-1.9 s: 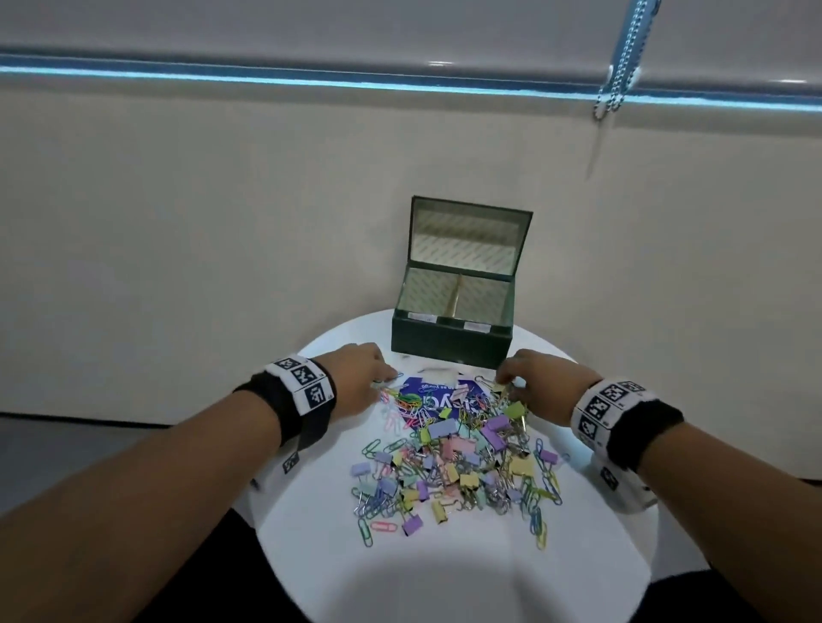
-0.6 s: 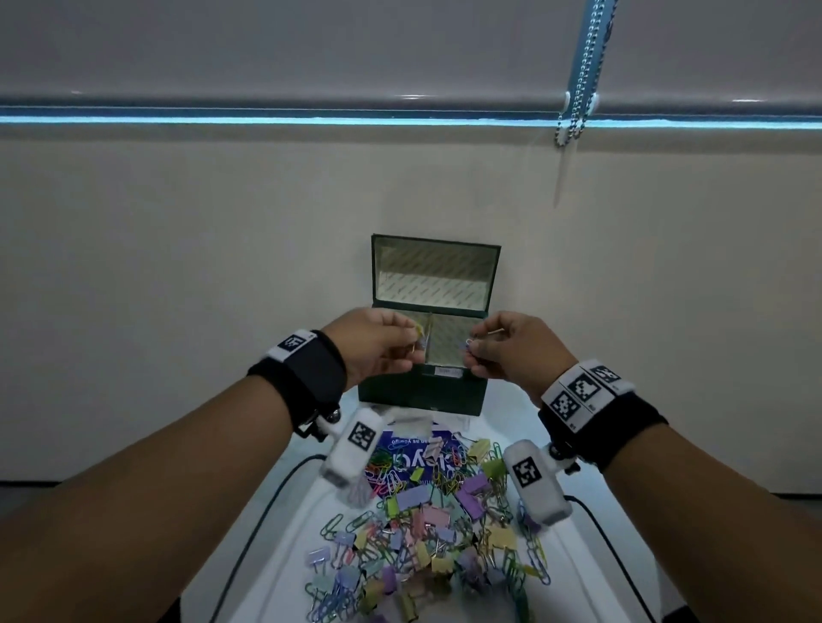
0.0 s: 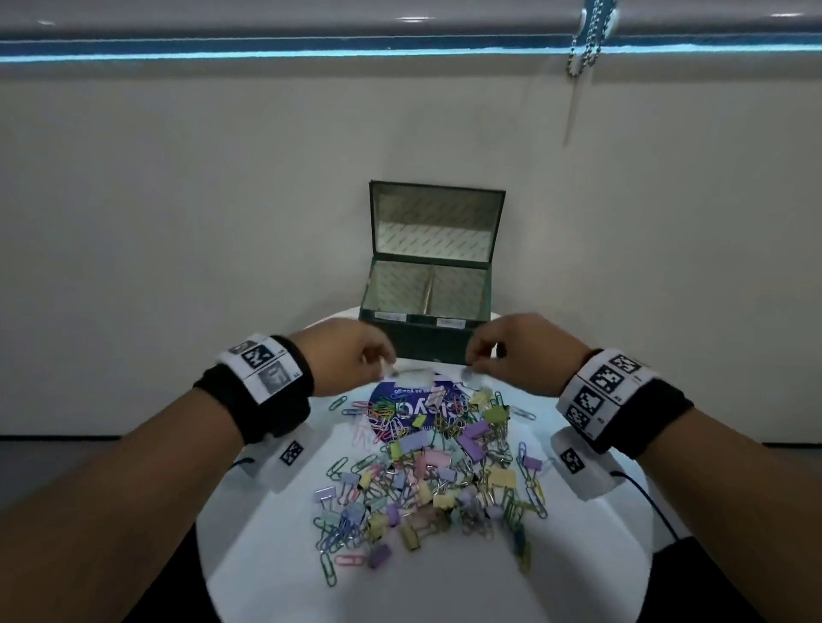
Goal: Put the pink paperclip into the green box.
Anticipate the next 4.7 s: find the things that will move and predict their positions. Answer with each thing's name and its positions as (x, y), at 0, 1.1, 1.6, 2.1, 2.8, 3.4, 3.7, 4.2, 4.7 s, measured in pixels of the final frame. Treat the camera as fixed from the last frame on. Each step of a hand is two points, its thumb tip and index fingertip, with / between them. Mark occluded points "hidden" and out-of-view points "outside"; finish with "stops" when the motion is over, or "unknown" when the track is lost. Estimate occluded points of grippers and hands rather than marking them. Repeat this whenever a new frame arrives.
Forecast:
left hand: (386, 368)/(397, 360) (369, 378)/(372, 383) (339, 355)/(352, 368) (342, 406)/(335, 407) (340, 404)/(329, 405) (325, 409)/(333, 406) (353, 390)/(340, 394) (452, 297)/(457, 294) (363, 431)/(347, 397)
right hand: (473, 361)/(467, 362) (494, 333)/(486, 316) (517, 413)/(523, 409) (499, 313)/(505, 323) (499, 340)/(484, 329) (517, 384)/(507, 385) (509, 407)/(506, 400) (511, 390)/(499, 391) (520, 376)/(510, 381)

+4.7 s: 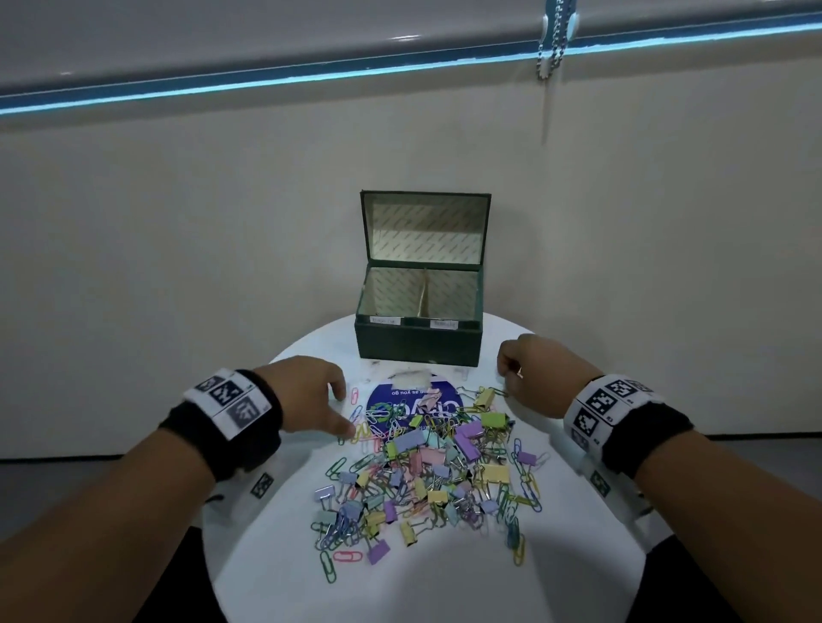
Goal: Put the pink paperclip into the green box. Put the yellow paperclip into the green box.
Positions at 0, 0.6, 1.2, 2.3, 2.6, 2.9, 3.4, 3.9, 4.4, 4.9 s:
pink paperclip: (353, 396) (353, 396) (353, 396) hidden hidden hidden hidden hidden hidden (371, 409)
pale paperclip: hidden hidden hidden (494, 367) (498, 340) (453, 288) hidden hidden hidden hidden
left hand: (359, 432)/(344, 400) (348, 391)/(375, 385) (284, 337)/(278, 322) (418, 288)/(415, 300) (429, 290)/(442, 267) (385, 363)/(394, 353) (372, 422)/(392, 413) (322, 388)/(357, 371) (373, 424)/(378, 414) (377, 409)/(374, 411)
right hand: (513, 372)/(503, 377) (505, 388)/(510, 395) (507, 384)/(517, 392) (483, 369)/(489, 374) (486, 336)/(486, 344) (458, 288)/(455, 290) (481, 378)/(464, 379) (487, 404)/(472, 403) (494, 408)/(480, 410) (489, 357)/(490, 356)

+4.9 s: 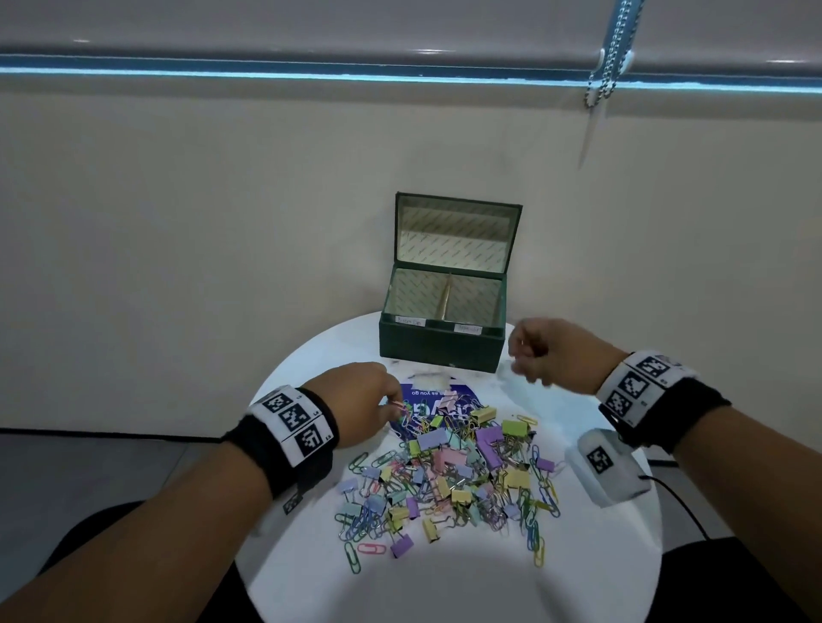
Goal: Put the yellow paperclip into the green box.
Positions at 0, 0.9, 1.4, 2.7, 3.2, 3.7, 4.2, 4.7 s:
pink paperclip: (397, 405) (453, 285) hidden hidden hidden hidden hidden hidden
white paperclip: hidden hidden hidden hidden hidden hidden (406, 377) (472, 302)
left hand: (405, 404)/(400, 406) (456, 278)/(439, 301) (476, 298)/(485, 292) (390, 403)/(408, 394) (410, 403)/(409, 401) (403, 385)/(408, 390) (405, 384)/(416, 377) (471, 301)/(485, 295)
right hand: (517, 364)/(519, 363) (534, 419)/(526, 419) (532, 397)/(532, 405) (487, 412)/(487, 407) (487, 400)/(489, 405) (490, 381)/(492, 384) (496, 312)/(479, 298) (505, 406)/(488, 403)

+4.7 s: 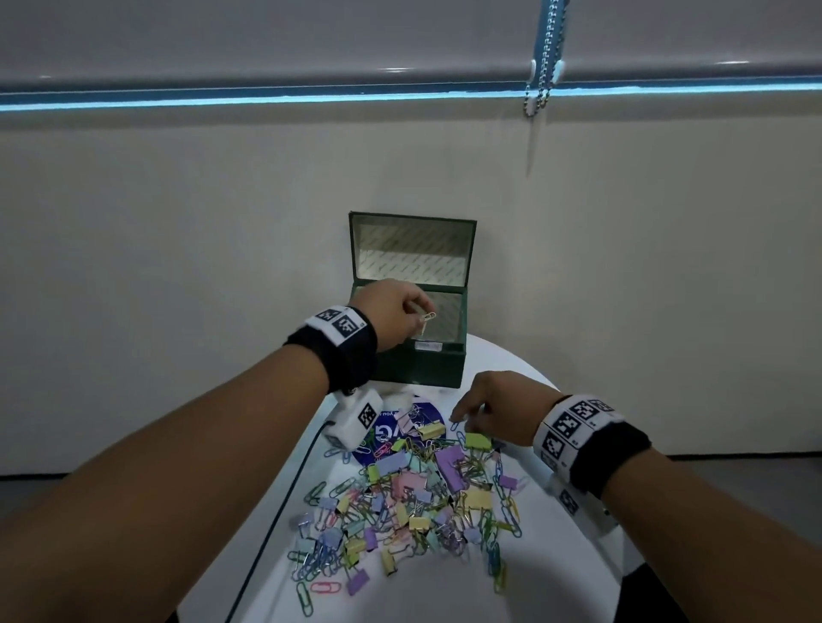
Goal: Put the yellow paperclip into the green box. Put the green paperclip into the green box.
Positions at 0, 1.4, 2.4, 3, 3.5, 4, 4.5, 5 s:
green binder clip: (478, 441) (478, 441) (478, 441) (496, 438) (481, 398) (471, 397) stops
left hand: (425, 319)/(439, 312) (333, 411)/(358, 417) (365, 427)/(362, 431) (381, 372)/(385, 378) (428, 314)/(437, 291) (360, 456)/(374, 404) (353, 428)/(379, 403) (365, 461)/(375, 443)
right hand: (467, 423)/(450, 421) (470, 403)/(470, 407) (447, 311)/(451, 318) (509, 449)/(473, 422) (485, 405)/(472, 371) (501, 422)/(486, 431) (476, 434)/(487, 430) (479, 405)/(490, 415)

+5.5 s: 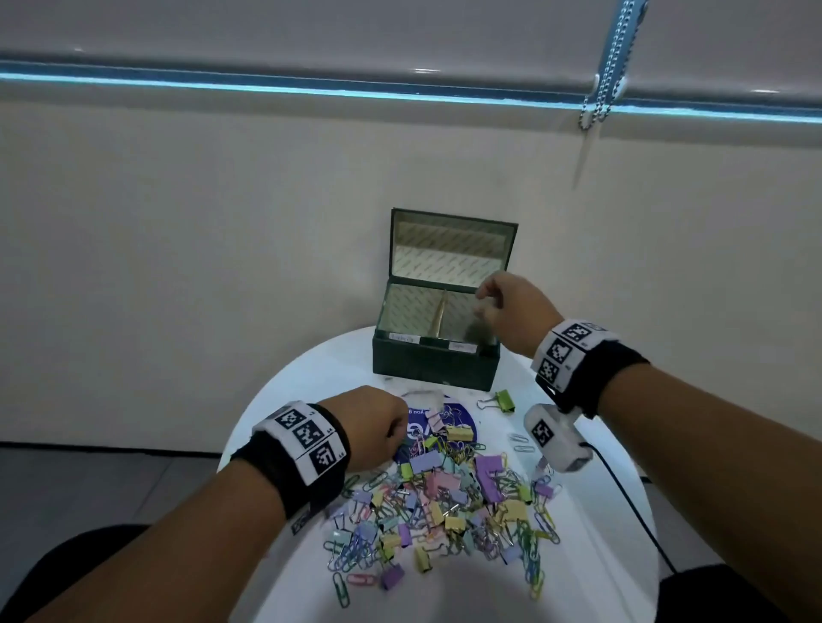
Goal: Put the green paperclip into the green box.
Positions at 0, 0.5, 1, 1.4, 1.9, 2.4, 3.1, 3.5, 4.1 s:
left hand: (398, 427)/(394, 439) (404, 405)/(402, 409) (468, 317)/(473, 311) (430, 399)/(437, 393) (403, 438)/(402, 441) (398, 419)/(410, 402) (406, 462)/(440, 449) (401, 438)/(408, 442) (403, 437)/(401, 443)
right hand: (483, 304)/(479, 301) (519, 445)/(510, 423) (526, 431)/(510, 439) (527, 408)/(510, 410) (513, 429)/(525, 440) (477, 446)/(483, 441) (471, 431)/(461, 440) (461, 432)/(459, 441) (461, 431)/(469, 438)

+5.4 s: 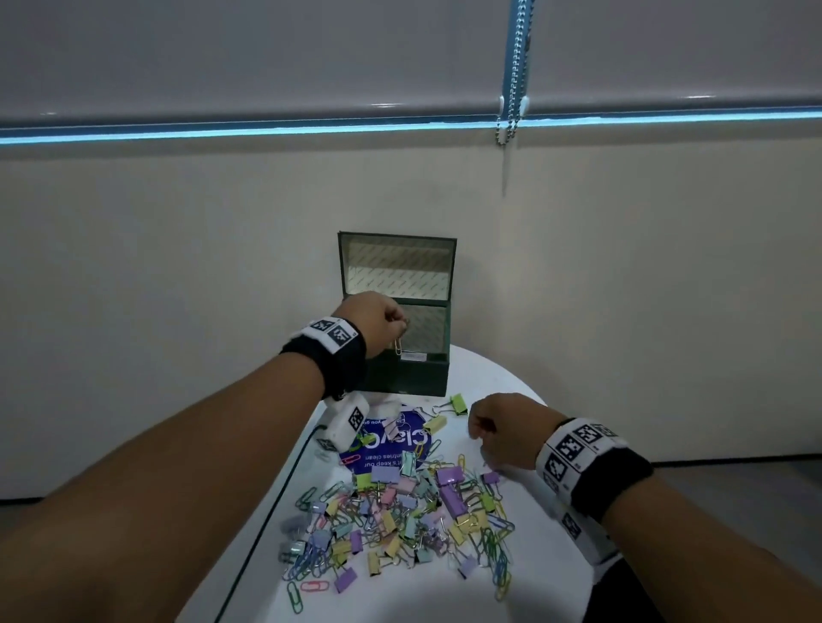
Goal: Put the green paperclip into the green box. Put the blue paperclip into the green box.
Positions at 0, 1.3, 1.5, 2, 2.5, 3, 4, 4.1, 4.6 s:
left hand: (406, 320)/(407, 328) (342, 464)/(353, 437) (345, 481)/(361, 456) (337, 449)/(356, 450) (360, 468)/(346, 462) (350, 467)/(350, 465) (408, 337)/(412, 332) (414, 341)/(416, 321) (351, 469)/(366, 455)
right hand: (494, 433)/(473, 438) (459, 431)/(427, 436) (432, 463)/(417, 453) (434, 436)/(434, 440) (434, 340)/(428, 338) (511, 433)/(486, 437) (503, 466)/(479, 465) (499, 461)/(482, 464) (475, 427)/(476, 431)

